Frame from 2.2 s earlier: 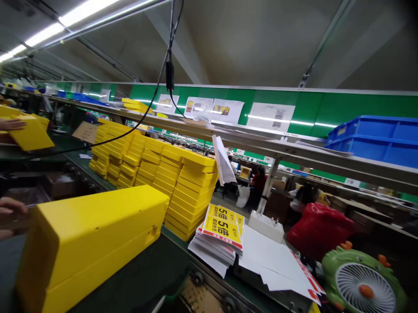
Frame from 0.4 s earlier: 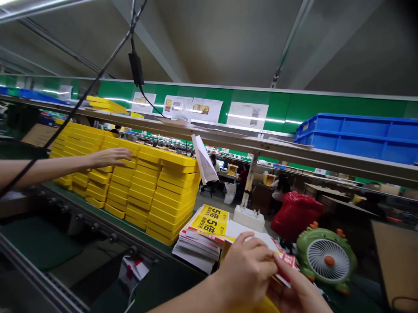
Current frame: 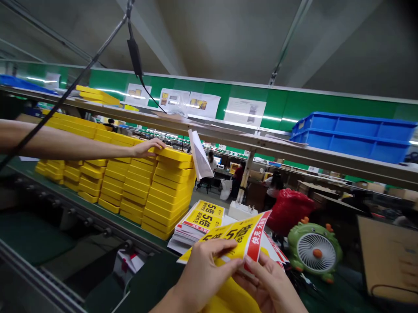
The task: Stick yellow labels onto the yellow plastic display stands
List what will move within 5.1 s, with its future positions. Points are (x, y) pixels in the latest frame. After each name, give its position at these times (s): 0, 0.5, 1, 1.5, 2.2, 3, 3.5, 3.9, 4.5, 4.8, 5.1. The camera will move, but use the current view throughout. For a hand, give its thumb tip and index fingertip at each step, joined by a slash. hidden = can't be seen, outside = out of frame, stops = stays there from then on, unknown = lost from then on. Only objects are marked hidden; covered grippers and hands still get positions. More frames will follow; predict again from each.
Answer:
yellow printed label: (229, 237) (226, 238) (221, 241) (223, 235) (183, 220) (272, 234) (278, 263) (272, 255) (229, 207) (232, 212) (263, 279)
white backing sheet with red strip: (255, 239) (235, 241) (226, 241) (227, 243) (216, 235) hidden hidden hidden hidden hidden hidden
left hand: (239, 264)/(239, 246) (224, 254)/(228, 262) (219, 258)/(221, 251) (217, 260)/(225, 249) (165, 212)/(168, 210) outside/(251, 249) (248, 263)/(229, 226) (241, 260)/(234, 227) (213, 226)/(205, 206) (216, 229)/(208, 211) (235, 272)/(227, 247)
right hand: (245, 254)/(238, 246) (231, 252)/(228, 255) (225, 239)/(227, 246) (226, 243)/(227, 248) (239, 225)/(239, 228) (287, 255)/(275, 243) (305, 288)/(285, 269) (281, 288)/(274, 271) (296, 281)/(290, 269) (288, 293)/(272, 288) (303, 289)/(276, 284)

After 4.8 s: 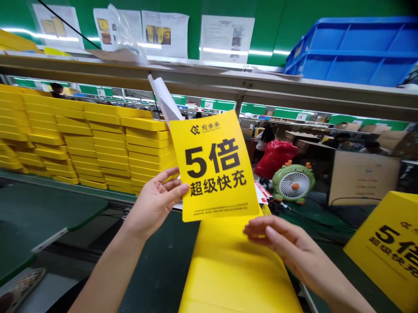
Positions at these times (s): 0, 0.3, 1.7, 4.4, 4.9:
yellow plastic display stand: (236, 268) (236, 268) (236, 268) hidden (260, 286)
yellow printed label: (214, 167) (244, 217) (240, 220) hidden hidden
left hand: (190, 186)/(182, 169) (215, 220)/(209, 199) (217, 226)/(213, 206) unknown
right hand: (266, 226)/(252, 224) (280, 221)/(256, 220) (259, 230)/(252, 235) unknown

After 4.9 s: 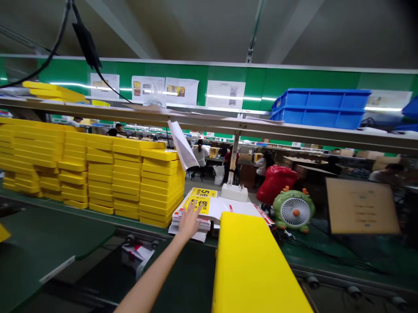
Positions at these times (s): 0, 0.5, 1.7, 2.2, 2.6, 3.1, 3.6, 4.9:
yellow printed label: (198, 205) (199, 201) (258, 240) (207, 212) (158, 189) (279, 206) (259, 237) (249, 242)
white backing sheet with red strip: (199, 214) (218, 203) (350, 261) (259, 208) (243, 205) hidden hidden hidden
left hand: (207, 218)/(204, 209) (214, 199)/(216, 197) (270, 258)/(276, 263) (188, 203)/(192, 200) (143, 189)/(149, 188) (276, 280)/(274, 230) (233, 235)/(225, 215) (230, 247)/(224, 232)

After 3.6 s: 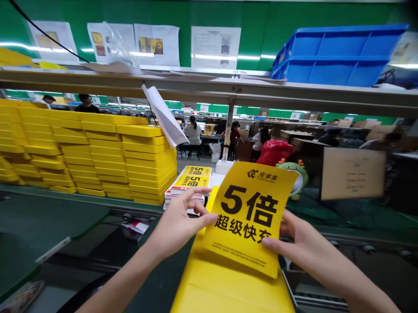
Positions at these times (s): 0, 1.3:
yellow printed label: (248, 213) (237, 218)
left hand: (217, 214)/(210, 192) (216, 224)/(212, 209)
right hand: (262, 236)/(256, 216) (254, 240)/(251, 231)

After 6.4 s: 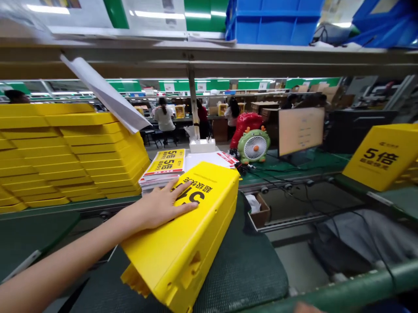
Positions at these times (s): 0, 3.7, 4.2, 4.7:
white backing sheet with red strip: hidden hidden (140, 176) (152, 175)

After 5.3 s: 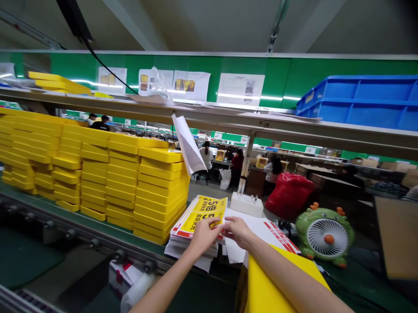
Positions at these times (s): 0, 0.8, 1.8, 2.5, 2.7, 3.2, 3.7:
yellow printed label: (204, 221) (182, 203) outside (321, 268) (323, 287) outside outside
white backing sheet with red strip: (212, 217) (219, 222) (200, 261) stops
left hand: (223, 226)/(223, 221) (167, 192)/(169, 193) unknown
right hand: (219, 220)/(219, 220) (230, 225)/(232, 226) unknown

